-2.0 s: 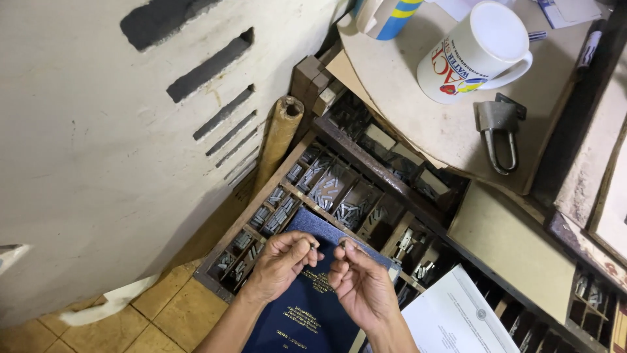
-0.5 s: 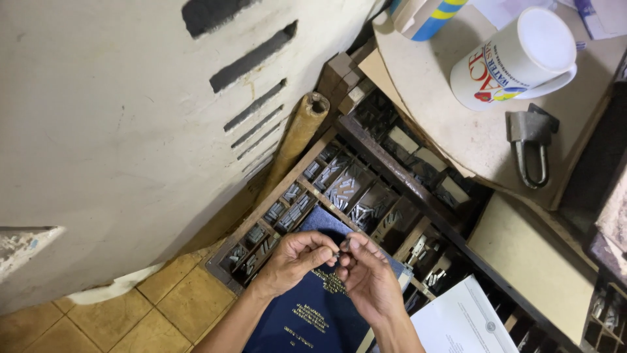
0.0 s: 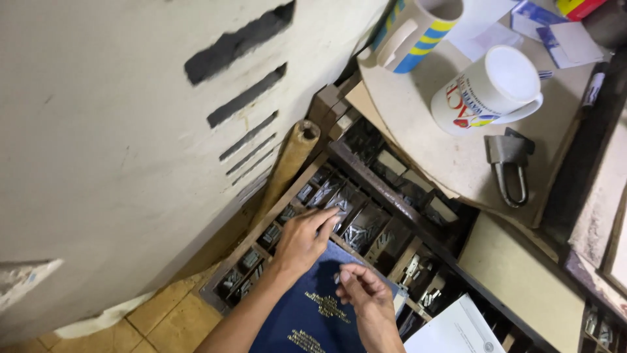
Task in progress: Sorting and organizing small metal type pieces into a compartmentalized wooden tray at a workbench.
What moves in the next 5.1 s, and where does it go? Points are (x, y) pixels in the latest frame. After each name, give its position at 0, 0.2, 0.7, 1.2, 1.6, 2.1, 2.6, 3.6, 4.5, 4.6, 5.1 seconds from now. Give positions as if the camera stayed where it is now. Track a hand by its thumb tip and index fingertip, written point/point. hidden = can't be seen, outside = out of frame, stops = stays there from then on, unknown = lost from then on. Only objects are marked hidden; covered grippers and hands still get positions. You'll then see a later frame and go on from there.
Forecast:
small bunch of metal type pieces: (338, 277) (341, 269) (335, 262) (314, 256) (308, 249) stops
small metal type piece: hidden hidden hidden hidden hidden hidden hidden hidden hidden (345, 213) (353, 238)
left hand: (334, 220)/(337, 210) (325, 242)/(330, 235) (324, 272)/(334, 255) (312, 262)/(314, 253) (306, 257)/(308, 245) stops
right hand: (344, 271)/(339, 268) (346, 268)/(341, 261) (341, 263)/(336, 257) (327, 248)/(319, 243) (333, 189)/(335, 179) (314, 207)/(321, 196) (325, 202)/(321, 200) (340, 208)/(337, 207) (333, 212)/(334, 211) (349, 216)/(344, 212) (355, 242)/(350, 243)

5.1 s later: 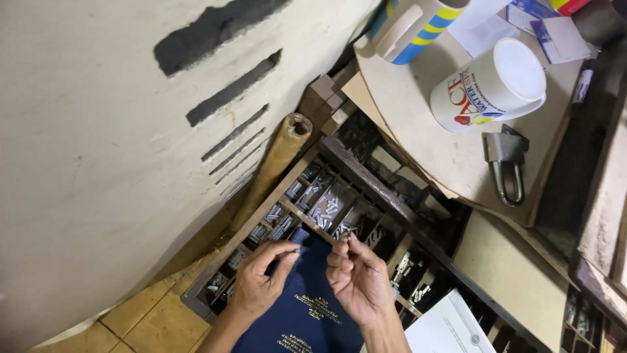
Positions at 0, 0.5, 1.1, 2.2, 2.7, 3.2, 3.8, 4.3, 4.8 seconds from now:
small bunch of metal type pieces: (297, 251) (314, 261) (296, 249) stops
small metal type piece: (348, 236) (319, 265) hidden hidden hidden hidden hidden hidden hidden
left hand: (295, 257)/(299, 248) (307, 265)/(314, 252) (293, 256)/(296, 249) stops
right hand: (350, 240)/(345, 242) (313, 260)/(311, 270) (330, 198)/(324, 195) (319, 189)/(318, 194) (321, 202)/(315, 198) (326, 216)/(314, 197) (327, 217)/(320, 193) (324, 225)/(309, 202) (334, 201)/(325, 181)

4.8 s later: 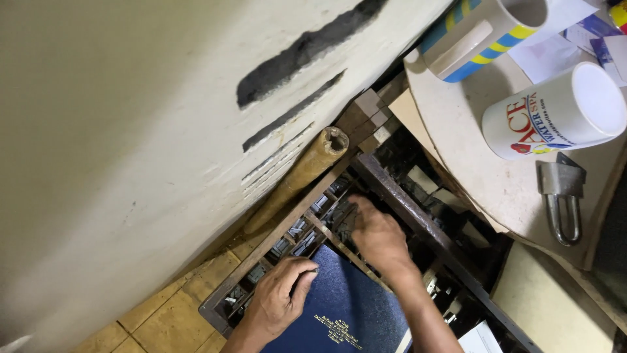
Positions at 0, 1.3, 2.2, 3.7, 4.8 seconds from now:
small metal type piece: hidden (352, 255) (355, 209) hidden hidden
left hand: (313, 277)/(316, 266) (311, 277)/(312, 266) (304, 275)/(307, 263) (308, 275)/(310, 264) (282, 236)/(310, 211)
right hand: (361, 222)/(351, 198) (356, 260)/(353, 251) (353, 220)/(348, 207) (357, 224)/(344, 204) (377, 258)/(371, 247)

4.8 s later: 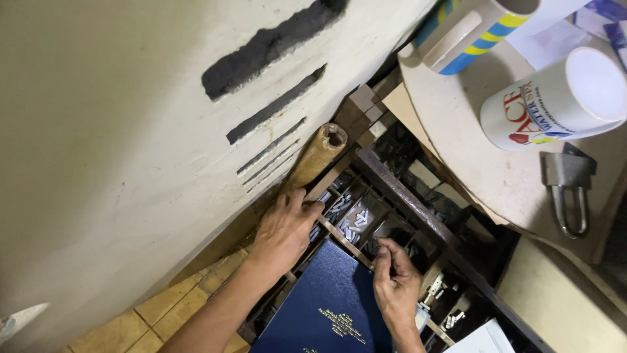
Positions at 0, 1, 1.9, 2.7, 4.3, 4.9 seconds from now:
compartmentalized wooden type tray: (419, 294) (419, 294) (419, 294) (386, 334) outside outside
left hand: (290, 231)/(317, 206) (343, 203)/(342, 183) (366, 196)/(355, 188) (237, 240)/(233, 232) outside/(240, 296) unknown
right hand: (383, 253)/(377, 242) (383, 250)/(376, 240) (381, 248)/(375, 238) outside outside unknown

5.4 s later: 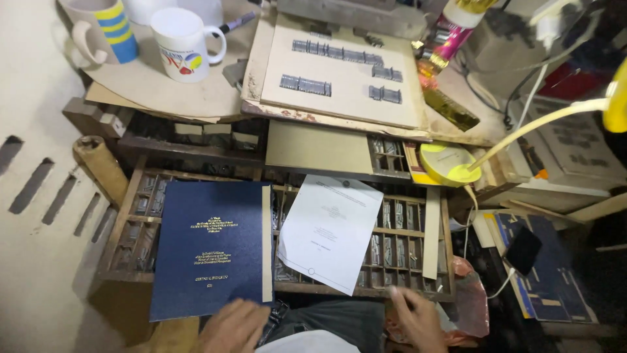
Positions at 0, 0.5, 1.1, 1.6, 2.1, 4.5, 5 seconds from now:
dark blue book cover with gold lettering: (214, 247) (214, 247) (217, 238) (219, 239) (213, 257) (184, 133) (184, 133)
white printed title page: (330, 233) (343, 230) (352, 229) stops
left hand: (264, 323)/(271, 312) (301, 276)/(311, 254) (240, 231)/(237, 212) (210, 258)/(159, 231) (165, 267)/(177, 259) (121, 238)/(123, 258) (120, 251)/(122, 257)
right hand: (391, 289)/(391, 296) (372, 264)/(381, 252) (394, 260)/(395, 257) (382, 264)/(394, 259) (386, 260)/(400, 251) unknown

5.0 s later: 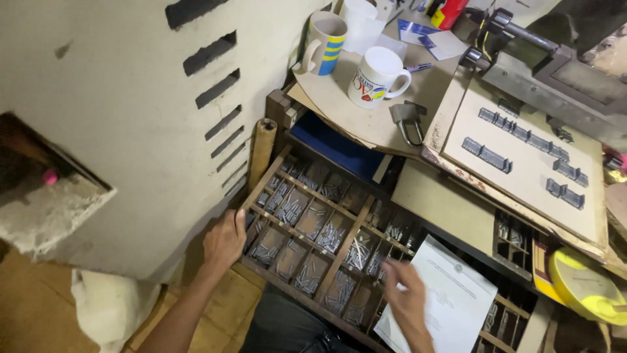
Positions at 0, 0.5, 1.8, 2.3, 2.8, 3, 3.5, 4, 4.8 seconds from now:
small metal type piece: hidden hidden (337, 267) (320, 244) hidden hidden hidden hidden hidden
small metal type piece: hidden hidden hidden hidden hidden hidden (377, 293) (393, 318) (408, 322)
left hand: (241, 215)/(236, 219) (234, 225)/(231, 212) (328, 273)/(333, 256) (301, 269)/(316, 253) (320, 262)/(326, 259) (333, 259)/(335, 253) (350, 276)/(356, 268) (375, 301)/(385, 289) (379, 309)/(390, 297)
right hand: (390, 269)/(388, 261) (317, 177)/(319, 170) (348, 269)/(342, 254) (326, 243)/(321, 244) (334, 203)/(329, 187) (347, 203)/(337, 190) (382, 295)/(377, 288) (399, 322)/(394, 318) (415, 330)/(412, 321)

